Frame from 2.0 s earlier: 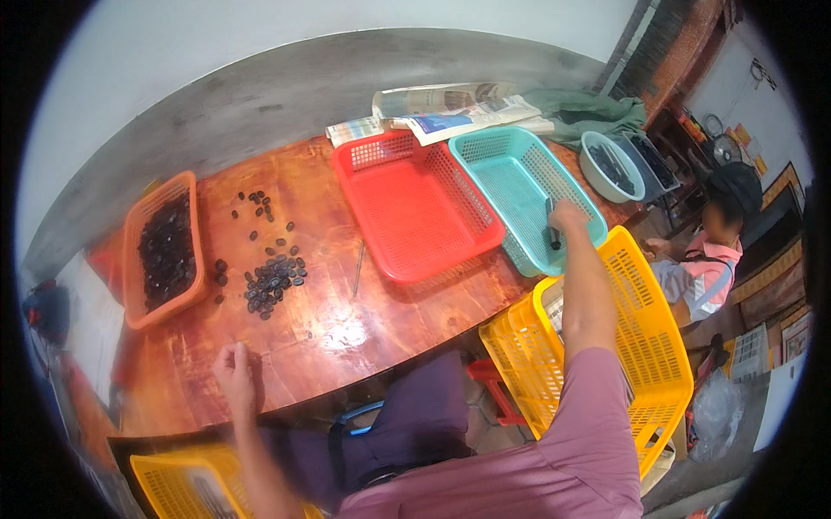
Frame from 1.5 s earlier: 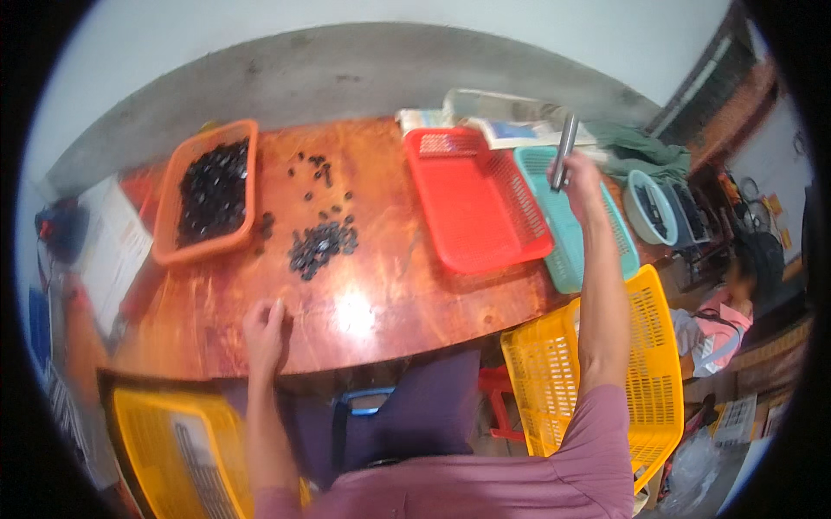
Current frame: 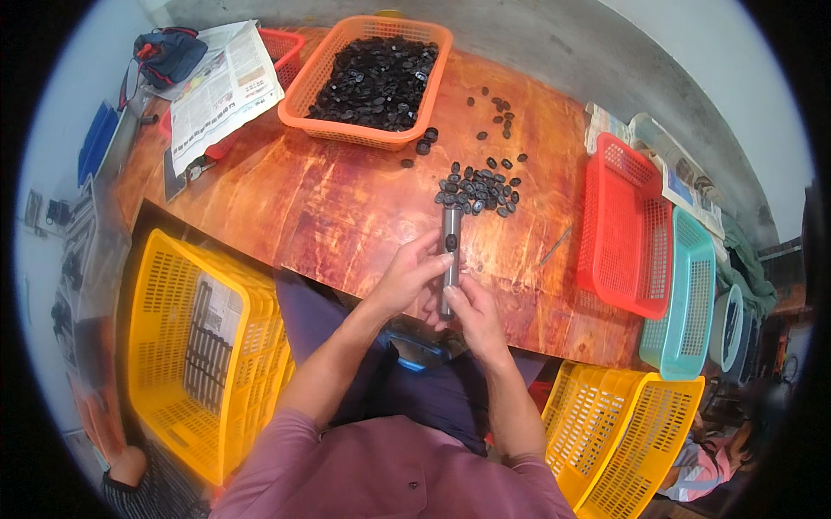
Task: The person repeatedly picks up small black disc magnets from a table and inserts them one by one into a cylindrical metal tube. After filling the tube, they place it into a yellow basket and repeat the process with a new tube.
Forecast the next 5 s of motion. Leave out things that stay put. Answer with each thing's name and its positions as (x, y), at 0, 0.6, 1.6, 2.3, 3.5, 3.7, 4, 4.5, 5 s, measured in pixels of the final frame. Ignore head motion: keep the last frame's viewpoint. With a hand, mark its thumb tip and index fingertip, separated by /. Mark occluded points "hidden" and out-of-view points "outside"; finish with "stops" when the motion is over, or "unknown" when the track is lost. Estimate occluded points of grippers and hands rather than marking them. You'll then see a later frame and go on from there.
gray metal tube with black fitting: (449, 262) (429, 239) (436, 246) (437, 246) (436, 248) (437, 250) (440, 255) (442, 257) (448, 314)
small black oval disc: hidden (453, 215) (474, 256) (470, 259) (480, 267) (479, 261) (457, 244) hidden hidden
left hand: (449, 255)/(457, 229) (426, 226)/(435, 211) (438, 228)/(446, 207) (439, 233)/(442, 204) (434, 233)/(445, 208) (437, 238)/(447, 210) (442, 244)/(451, 213) (443, 242)/(454, 220) (446, 321)/(466, 317)
right hand: (447, 286)/(435, 284) (463, 228)/(463, 212) (477, 263)/(479, 248) (476, 267)/(479, 253) (485, 274)/(487, 259) (483, 269)/(488, 254) (457, 254)/(463, 236) (458, 255)/(462, 241) (460, 315)/(468, 287)

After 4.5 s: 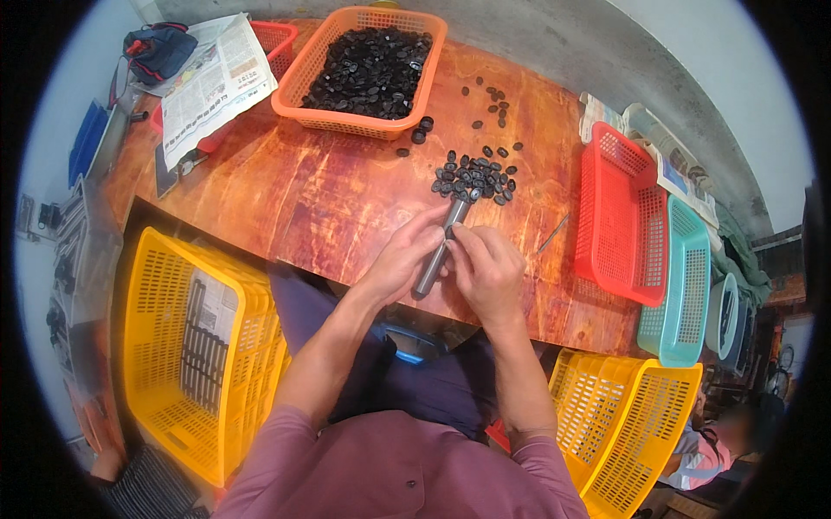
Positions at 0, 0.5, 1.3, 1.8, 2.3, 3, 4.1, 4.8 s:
gray metal tube with black fitting: (440, 247) (451, 304) (458, 334) (470, 335) (464, 315) (466, 309) (441, 266) (451, 269)
left hand: (440, 231)/(450, 209) (447, 310)/(465, 307) (450, 352)/(464, 329) (459, 355)/(473, 323) (457, 329)/(465, 317) (458, 319)/(467, 312) (446, 278)/(456, 256) (447, 281)/(454, 260)
right hand: (456, 244)/(459, 229) (460, 304)/(468, 275) (458, 343)/(480, 294) (479, 346)/(498, 297) (481, 316)/(495, 279) (489, 299)/(496, 267) (483, 275)/(484, 259) (462, 224)/(470, 223)

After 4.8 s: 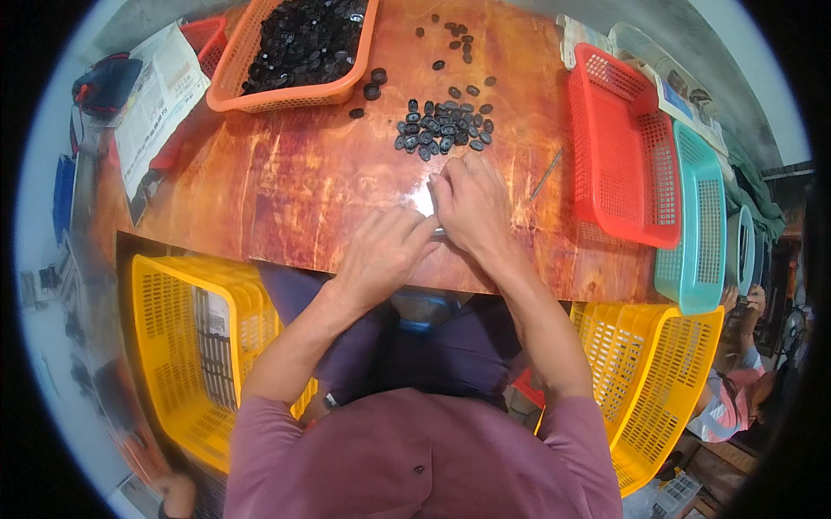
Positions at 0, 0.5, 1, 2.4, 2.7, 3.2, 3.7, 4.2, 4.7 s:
gray metal tube with black fitting: (432, 232) (432, 240) (431, 235) (233, 305) (227, 308) (227, 309) hidden hidden hidden
gray metal tube with black fitting: hidden hidden hidden hidden hidden hidden hidden (724, 274) (695, 236)
left hand: (430, 247)/(433, 223) (426, 253)/(426, 228) (429, 248)/(429, 223) (227, 307)/(232, 308) (220, 310)/(227, 312) (221, 310)/(230, 306) (226, 308)/(227, 310) (117, 319)/(124, 302) unknown
right hand: (436, 180)/(447, 177) (440, 181)/(448, 183) (442, 179)/(451, 179) (499, 143)/(514, 162) (499, 150)/(519, 157) (495, 153)/(525, 160) (469, 169)/(474, 177) (558, 153)/(562, 150) (699, 242)/(701, 241)

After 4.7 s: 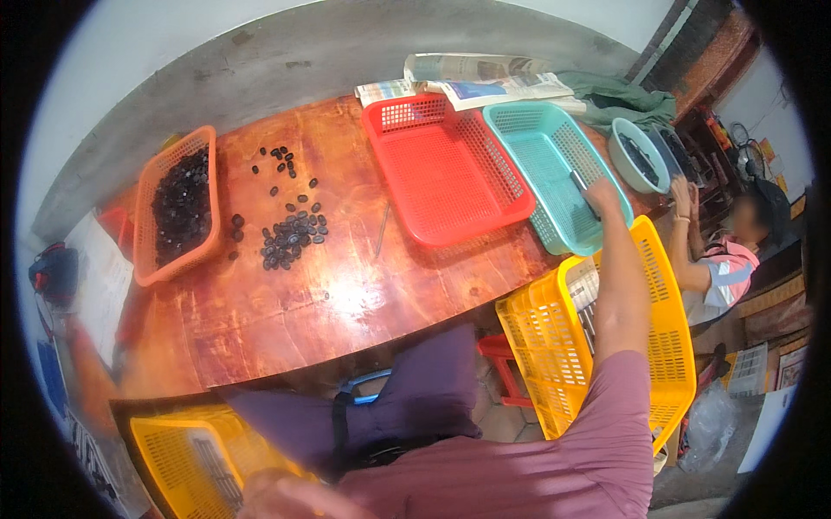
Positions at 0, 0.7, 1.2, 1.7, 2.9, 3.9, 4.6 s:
gray metal tube with black fitting: (586, 193) (591, 189) (282, 250) (293, 300) (301, 297) (302, 301) (305, 306)
left hand: outside (339, 416)/(342, 397) (286, 277)/(305, 255) (292, 294)/(300, 271) (306, 288)/(307, 267) (312, 313)/(316, 277) (309, 298)/(315, 272)
right hand: (593, 195)/(597, 192) (585, 195)/(593, 198) (320, 260)/(305, 257) (326, 321)/(322, 312) (344, 254)/(342, 246) (347, 267)/(346, 253) (345, 264)/(344, 251)

